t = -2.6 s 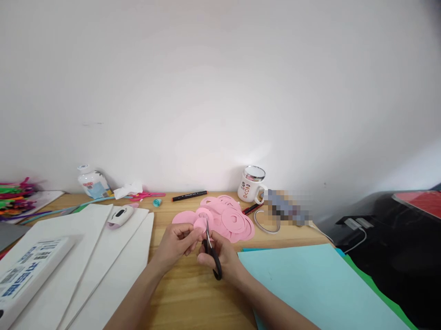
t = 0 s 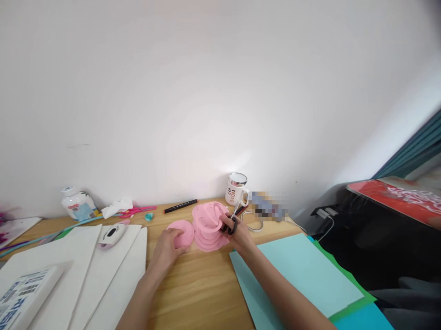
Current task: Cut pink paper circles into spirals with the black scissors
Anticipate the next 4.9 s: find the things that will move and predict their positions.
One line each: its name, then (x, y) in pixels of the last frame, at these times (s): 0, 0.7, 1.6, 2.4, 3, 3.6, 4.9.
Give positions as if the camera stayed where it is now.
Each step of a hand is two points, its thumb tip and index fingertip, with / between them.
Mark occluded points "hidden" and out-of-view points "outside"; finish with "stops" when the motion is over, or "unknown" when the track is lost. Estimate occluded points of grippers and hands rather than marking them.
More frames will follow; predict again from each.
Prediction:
black scissors: (233, 219) (242, 216) (216, 231) (208, 241) (205, 243) (214, 231) (204, 250)
pink paper spiral: (212, 223) (220, 225) (221, 219) stops
pink paper circle: (181, 233) (181, 233) (181, 233) (183, 231) (183, 230) (180, 211) (193, 214)
left hand: (183, 248)/(185, 235) (181, 246)/(183, 243) (179, 248)/(182, 240) (181, 248)/(183, 236) (186, 243)/(183, 238) (172, 219)/(176, 231) (195, 232)/(189, 251)
right hand: (222, 215)/(226, 216) (231, 218)/(237, 215) (213, 231)/(203, 235) (208, 235)/(190, 241) (204, 233)/(188, 240) (213, 229)/(198, 227) (196, 268)/(193, 253)

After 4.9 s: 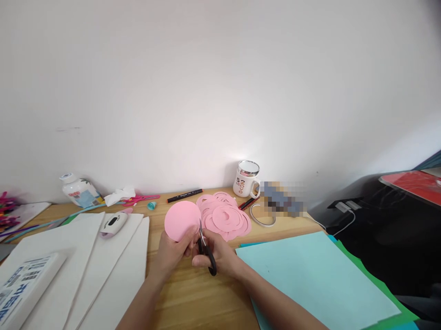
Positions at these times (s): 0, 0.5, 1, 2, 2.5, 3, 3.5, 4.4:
left hand: (196, 227)/(189, 248) (196, 228)/(193, 240) (198, 231)/(196, 234) (196, 228)/(190, 243) (197, 231)/(190, 244) (192, 223)/(181, 249) (199, 230)/(191, 245) (200, 231)/(192, 245)
right hand: (194, 271)/(194, 249) (190, 262)/(199, 244) (189, 262)/(201, 243) (189, 256)/(197, 243) (191, 258)/(202, 243) (190, 251)/(199, 242) (193, 253)/(200, 239) (193, 253)/(200, 240)

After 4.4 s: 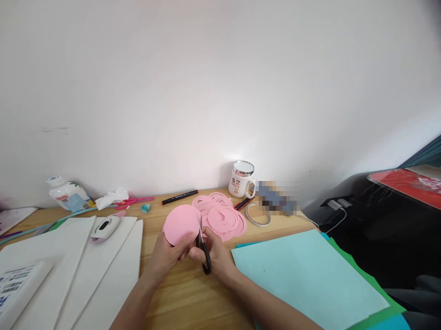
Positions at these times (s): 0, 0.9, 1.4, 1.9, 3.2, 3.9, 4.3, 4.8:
left hand: (194, 233)/(187, 247) (190, 229)/(178, 252) (191, 232)/(175, 251) (191, 231)/(175, 251) (188, 226)/(176, 247) (189, 233)/(173, 252) (188, 230)/(174, 247) (190, 233)/(179, 247)
right hand: (188, 256)/(195, 242) (184, 256)/(193, 242) (185, 255)/(195, 234) (183, 259)/(193, 235) (182, 257)/(191, 237) (185, 259)/(194, 232) stops

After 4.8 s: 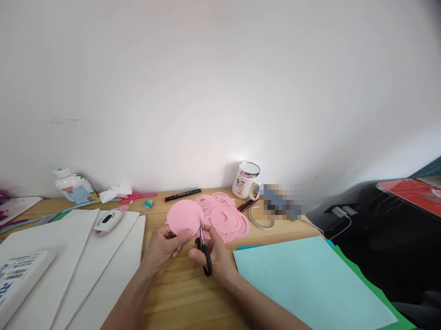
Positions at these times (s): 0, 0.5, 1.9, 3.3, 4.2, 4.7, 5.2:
right hand: (186, 256)/(196, 232) (189, 254)/(197, 230) (189, 252)/(198, 230) (189, 252)/(198, 229) (188, 253)/(200, 229) (189, 253)/(200, 229) (191, 249)/(198, 231)

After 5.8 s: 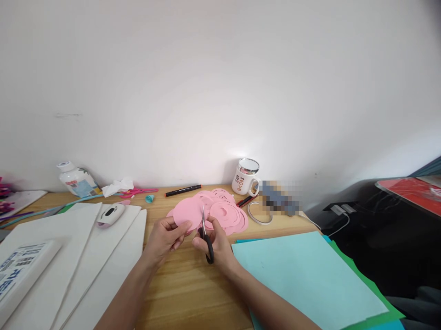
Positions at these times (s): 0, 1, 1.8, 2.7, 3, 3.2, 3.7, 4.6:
left hand: (193, 222)/(182, 235) (186, 214)/(179, 227) (193, 223)/(181, 237) (192, 221)/(182, 234) (190, 217)/(185, 229) (193, 222)/(183, 236) stops
right hand: (191, 242)/(201, 220) (190, 241)/(198, 224) (188, 246)/(198, 221) (190, 241)/(197, 224) (187, 246)/(196, 226) (185, 250)/(194, 226) (187, 250)/(196, 223) (184, 253)/(192, 234)

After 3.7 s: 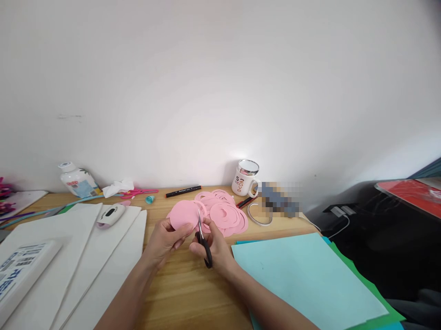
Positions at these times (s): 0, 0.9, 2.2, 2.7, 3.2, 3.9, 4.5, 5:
right hand: (187, 251)/(196, 224) (184, 253)/(192, 234) (185, 250)/(195, 241) (187, 252)/(197, 232) (188, 248)/(197, 235) (188, 245)/(196, 232) (188, 249)/(197, 227) (188, 246)/(198, 227)

